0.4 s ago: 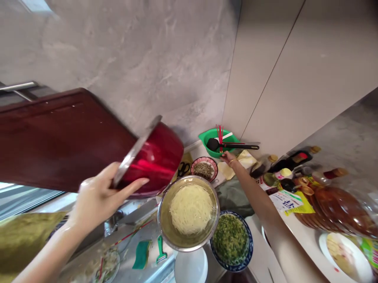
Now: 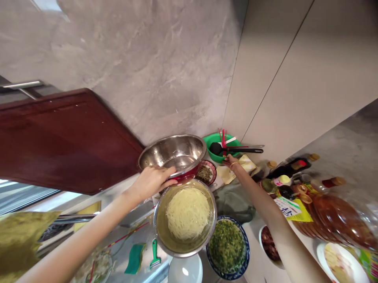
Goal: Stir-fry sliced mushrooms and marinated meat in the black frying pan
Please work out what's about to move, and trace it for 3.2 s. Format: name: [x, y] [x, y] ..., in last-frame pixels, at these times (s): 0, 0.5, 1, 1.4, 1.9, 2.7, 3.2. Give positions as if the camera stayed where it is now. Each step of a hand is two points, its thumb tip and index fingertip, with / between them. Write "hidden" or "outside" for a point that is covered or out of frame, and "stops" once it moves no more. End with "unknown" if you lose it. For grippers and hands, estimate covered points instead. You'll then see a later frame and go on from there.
red steel basin: [173, 157] [175, 157] [217, 147] [216, 154] [216, 157] hidden hidden
green plastic colander with utensils: [221, 147] [222, 135] [226, 125] [221, 140] [217, 145] hidden hidden
bunch of red chopsticks: [121, 238] [121, 238] [121, 238] [121, 238] [121, 238] [121, 238] outside
left hand: [178, 180]/[171, 177] [176, 181]/[173, 180] [211, 158]/[213, 158] [210, 163]/[204, 151] [194, 166]/[190, 158] outside outside
right hand: [226, 155]/[227, 156] [228, 148]/[230, 148] [238, 138]/[240, 139] [229, 150]/[231, 150] [210, 169]/[212, 173] [106, 255]/[110, 247] [116, 259]/[118, 253]

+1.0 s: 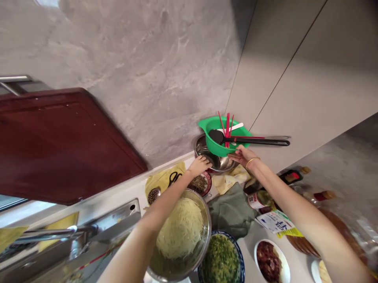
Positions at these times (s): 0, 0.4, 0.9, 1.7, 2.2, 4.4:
red steel basin: [214, 156] [213, 163] [213, 166] hidden hidden hidden
green plastic colander with utensils: [224, 135] [218, 149] [214, 154] hidden hidden hidden
bunch of red chopsticks: [97, 260] [97, 260] [97, 260] [97, 260] outside outside
left hand: [207, 167]/[209, 167] [205, 171]/[200, 159] [189, 175]/[186, 166] outside outside outside
right hand: [236, 149]/[238, 150] [226, 159]/[227, 160] [207, 180]/[209, 183] [77, 282]/[83, 270] outside/[92, 278] outside

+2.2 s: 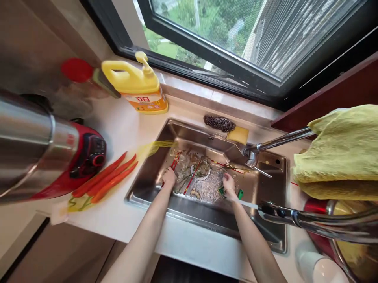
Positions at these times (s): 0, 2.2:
bunch of red chopsticks: [180, 169] [217, 174]
left hand: [173, 175]/[171, 172] [213, 182]/[216, 182]
right hand: [224, 178]/[223, 175] [215, 175]/[211, 178]

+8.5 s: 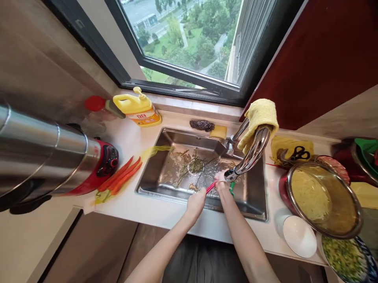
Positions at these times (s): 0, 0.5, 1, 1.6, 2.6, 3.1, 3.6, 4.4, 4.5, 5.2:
bunch of red chopsticks: [212, 186] [220, 186] [207, 183] [230, 193] hidden hidden hidden hidden hidden hidden
green and yellow sponge: hidden [221, 178] [221, 178] [221, 178] [221, 178] [221, 178] [220, 179] [212, 155] [207, 152] [186, 190]
left hand: [202, 195]/[204, 194] [216, 193]/[214, 197] [205, 193]/[202, 204] [224, 204]/[217, 210] [239, 203]/[235, 200] [218, 197]/[217, 195] [177, 165]/[173, 161] [177, 174]/[169, 168] [173, 173]/[164, 172] [170, 168]/[171, 166]

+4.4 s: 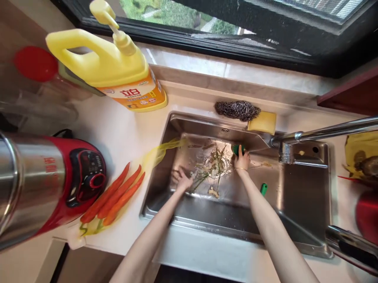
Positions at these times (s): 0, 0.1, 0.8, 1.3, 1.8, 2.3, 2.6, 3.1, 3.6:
green and yellow sponge: [237, 150] [230, 146] [206, 197] [192, 187] [180, 190] [184, 171] [201, 165] [203, 156] [225, 163]
left hand: [192, 175]/[180, 167] [187, 173]/[175, 171] [183, 169]/[184, 165] [177, 168]/[177, 164] [181, 166]/[181, 161] [179, 164]/[179, 159] [180, 164]/[180, 159] [191, 166]/[188, 154] [211, 174]/[210, 158]
right hand: [235, 156]/[238, 147] [230, 152]/[232, 143] [211, 199]/[202, 198] [193, 191]/[188, 183] [184, 192]/[178, 190] [182, 178]/[183, 171] [197, 167]/[201, 164] [203, 159]/[205, 150] [229, 169]/[233, 160]

